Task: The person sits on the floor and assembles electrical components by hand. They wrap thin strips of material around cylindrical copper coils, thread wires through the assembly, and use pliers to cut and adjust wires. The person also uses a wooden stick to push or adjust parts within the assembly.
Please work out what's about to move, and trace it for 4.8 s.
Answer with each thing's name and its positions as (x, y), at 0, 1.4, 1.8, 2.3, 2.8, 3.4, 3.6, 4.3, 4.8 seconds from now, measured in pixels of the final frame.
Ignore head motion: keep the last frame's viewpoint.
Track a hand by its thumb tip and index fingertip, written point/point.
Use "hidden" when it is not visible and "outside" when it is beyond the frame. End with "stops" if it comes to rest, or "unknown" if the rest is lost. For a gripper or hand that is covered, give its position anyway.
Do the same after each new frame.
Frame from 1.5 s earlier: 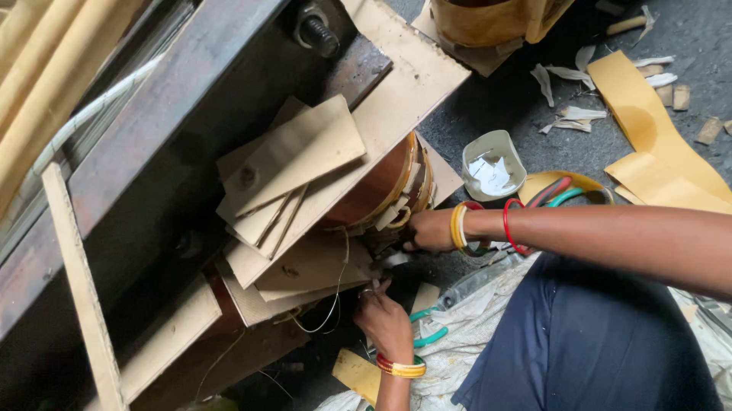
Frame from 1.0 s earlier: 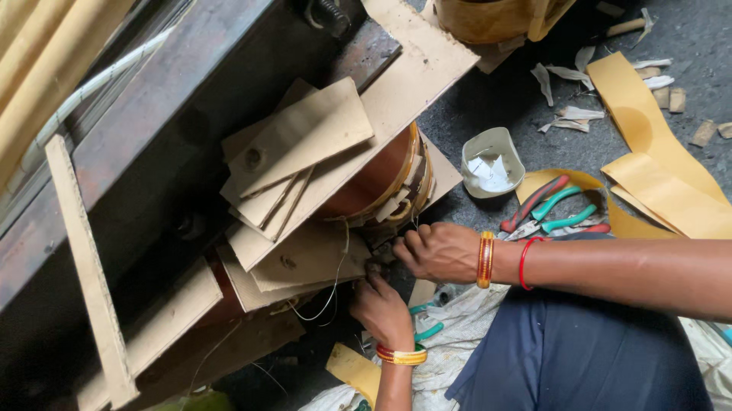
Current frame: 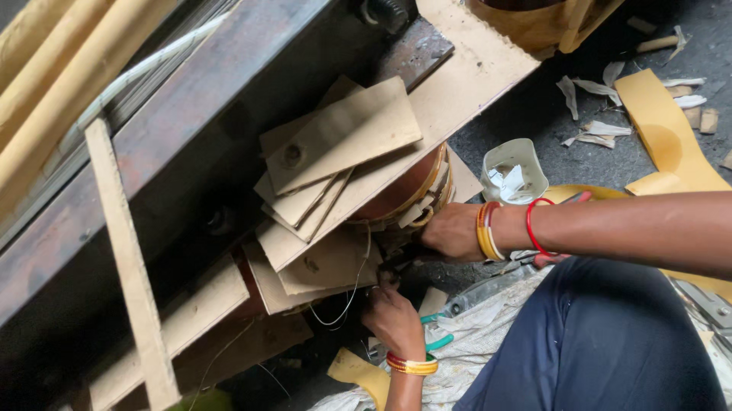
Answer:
left hand: (388, 284)/(392, 294) (434, 280)/(434, 278) (418, 284)/(418, 283) (397, 286)/(399, 289) (393, 274)/(397, 283) (392, 279)/(392, 285) (391, 275)/(391, 281) (389, 275)/(390, 289) (383, 282)/(389, 297)
right hand: (443, 252)/(443, 245) (448, 237)/(435, 222) (463, 243)/(440, 225) (431, 253)/(424, 232) (441, 251)/(447, 243) (423, 254)/(443, 251) (435, 254)/(435, 239) (414, 259)/(443, 263) (438, 265)/(442, 252)

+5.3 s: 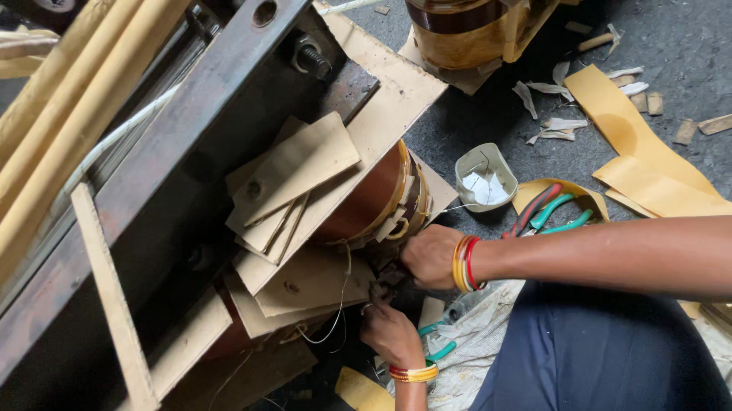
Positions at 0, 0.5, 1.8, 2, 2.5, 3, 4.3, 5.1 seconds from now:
flat metal cutting blade: (391, 275) (386, 276) (414, 257) (408, 259) (396, 258) (381, 267) (396, 255) (391, 264)
left hand: (380, 297)/(384, 306) (378, 291)/(383, 301) (368, 294)/(373, 308) (370, 292)/(375, 306) (369, 295)/(377, 305) (367, 297)/(379, 303) (389, 287)/(399, 301) (408, 277)/(419, 290)
right hand: (423, 274)/(430, 267) (415, 272)/(424, 267) (457, 252)/(432, 234) (458, 249)/(429, 232) (440, 253)/(412, 238) (421, 248)/(410, 234) (428, 243)/(414, 232) (401, 257)/(436, 250)

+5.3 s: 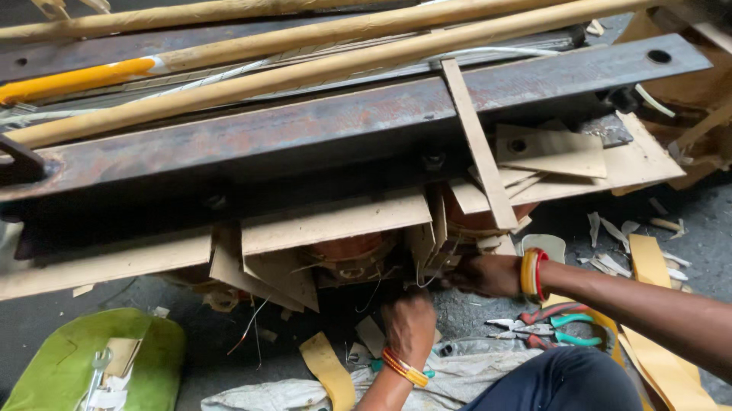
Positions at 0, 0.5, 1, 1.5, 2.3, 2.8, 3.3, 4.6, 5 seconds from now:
flat metal cutting blade: (429, 282) (433, 284) (448, 271) (438, 277) (448, 277) (447, 290) (438, 272) (448, 272) (438, 277)
left hand: (420, 305)/(421, 318) (416, 303)/(417, 310) (420, 302)/(421, 309) (421, 302)/(421, 309) (418, 301)/(420, 303) (415, 304)/(410, 286) (412, 294)/(412, 290) (420, 292)/(421, 300) (421, 291)/(422, 296)
right hand: (442, 287)/(452, 292) (461, 285)/(456, 268) (467, 283)/(470, 273) (455, 279)/(461, 279) (456, 282)/(474, 274) (454, 280)/(476, 298) (448, 274)/(459, 262) (460, 288)/(469, 265) (457, 279)/(468, 272)

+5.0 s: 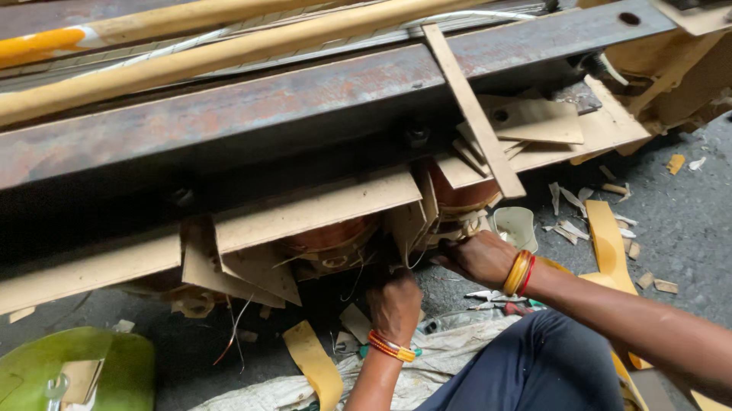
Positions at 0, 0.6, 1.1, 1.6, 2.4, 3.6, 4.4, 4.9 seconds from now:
flat metal cutting blade: (421, 260) (432, 254) (400, 357) stops
teal-handled cutting pliers: (520, 300) (520, 300) (520, 300) (498, 291) (478, 285) (418, 251) (453, 275) (419, 266)
left hand: (407, 277)/(409, 282) (397, 279)/(393, 261) (399, 265)/(393, 279) (393, 262)/(386, 272) (383, 274)/(383, 289) (392, 268)/(387, 284) (412, 278)/(397, 282) (397, 279)/(394, 294)
right hand: (442, 261)/(452, 253) (449, 263)/(458, 261) (454, 324)/(457, 308) (522, 277)/(523, 272) (494, 297)/(475, 273) (443, 269)/(433, 250) (461, 285)/(446, 264) (435, 276)/(424, 260)

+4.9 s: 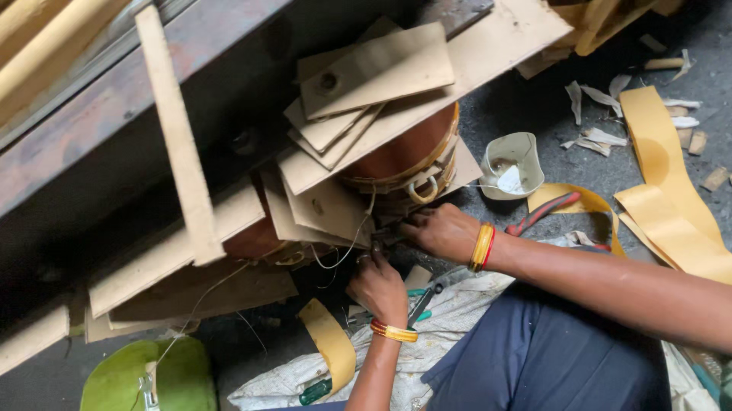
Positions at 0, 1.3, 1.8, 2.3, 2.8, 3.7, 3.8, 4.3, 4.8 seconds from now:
teal-handled cutting pliers: (395, 234) (299, 294) (296, 293) (287, 298) (309, 292) (295, 301) (289, 302) (280, 283) (279, 290)
left hand: (377, 250)/(380, 265) (287, 291)/(281, 290) (273, 290)/(271, 287) (273, 301)/(277, 299) (279, 298)/(281, 296) (274, 293)/(259, 290) (270, 295)/(261, 289) (260, 308)/(255, 298) (271, 301)/(248, 286)
right hand: (414, 242)/(399, 227) (336, 288)/(332, 272) (331, 285)/(314, 271) (303, 276)/(309, 270) (327, 281)/(315, 268) (325, 294)/(318, 273) (326, 294)/(319, 275) (329, 275)/(302, 262) (309, 286)/(306, 267)

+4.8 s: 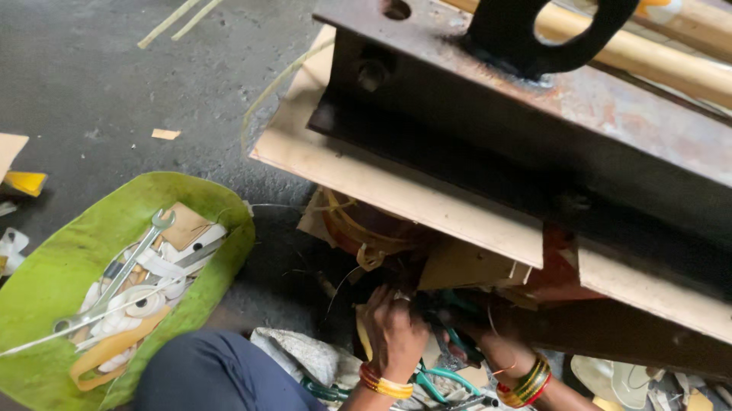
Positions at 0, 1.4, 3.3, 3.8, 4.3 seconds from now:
teal-handled cutting pliers: (451, 317) (454, 332) outside stops
left hand: (415, 309)/(411, 279) (415, 295)/(413, 289) (462, 402)/(464, 351) outside outside
right hand: (452, 329)/(444, 306) (470, 300)/(453, 316) outside outside outside

